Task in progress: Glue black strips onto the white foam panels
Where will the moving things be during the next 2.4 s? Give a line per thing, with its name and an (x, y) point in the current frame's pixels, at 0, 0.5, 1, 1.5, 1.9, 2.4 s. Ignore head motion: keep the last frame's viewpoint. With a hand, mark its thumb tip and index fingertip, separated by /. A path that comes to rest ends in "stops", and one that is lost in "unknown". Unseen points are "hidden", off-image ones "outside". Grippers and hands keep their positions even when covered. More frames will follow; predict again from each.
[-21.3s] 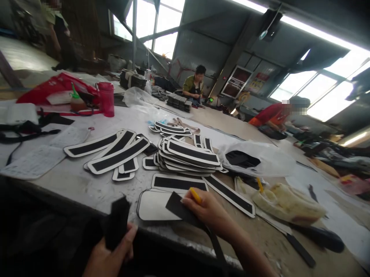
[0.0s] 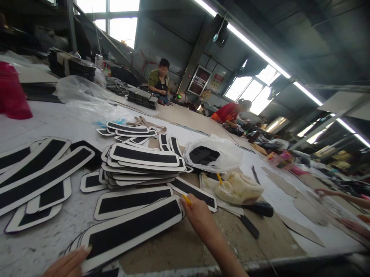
yellow-handled glue brush: (188, 202) (178, 214) (187, 204) (199, 225) (194, 239) (193, 248)
bunch of black strips: (104, 273) (104, 273) (104, 273) (5, 270) outside outside
white foam panel: (133, 232) (135, 229) (135, 232) (141, 232) (122, 255) (123, 265)
black strip: (134, 230) (135, 227) (135, 231) (141, 231) (122, 254) (123, 264)
right hand: (183, 199)/(184, 206) (184, 208)/(179, 199) (178, 202)/(182, 208) (182, 205)/(187, 210) (178, 216)/(181, 219) (178, 228)/(179, 239)

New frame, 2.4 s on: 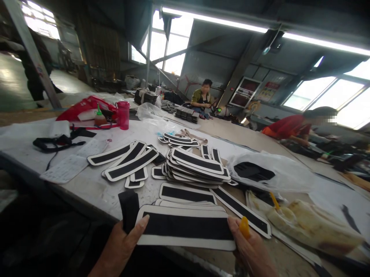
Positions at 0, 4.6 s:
yellow-handled glue brush: (243, 242) (228, 160)
bunch of black strips: (129, 212) (162, 163)
white foam panel: (186, 227) (198, 158)
black strip: (186, 226) (198, 157)
left hand: (147, 216)/(146, 217) (178, 148)/(174, 149)
right hand: (228, 219)/(227, 232) (219, 161)/(224, 165)

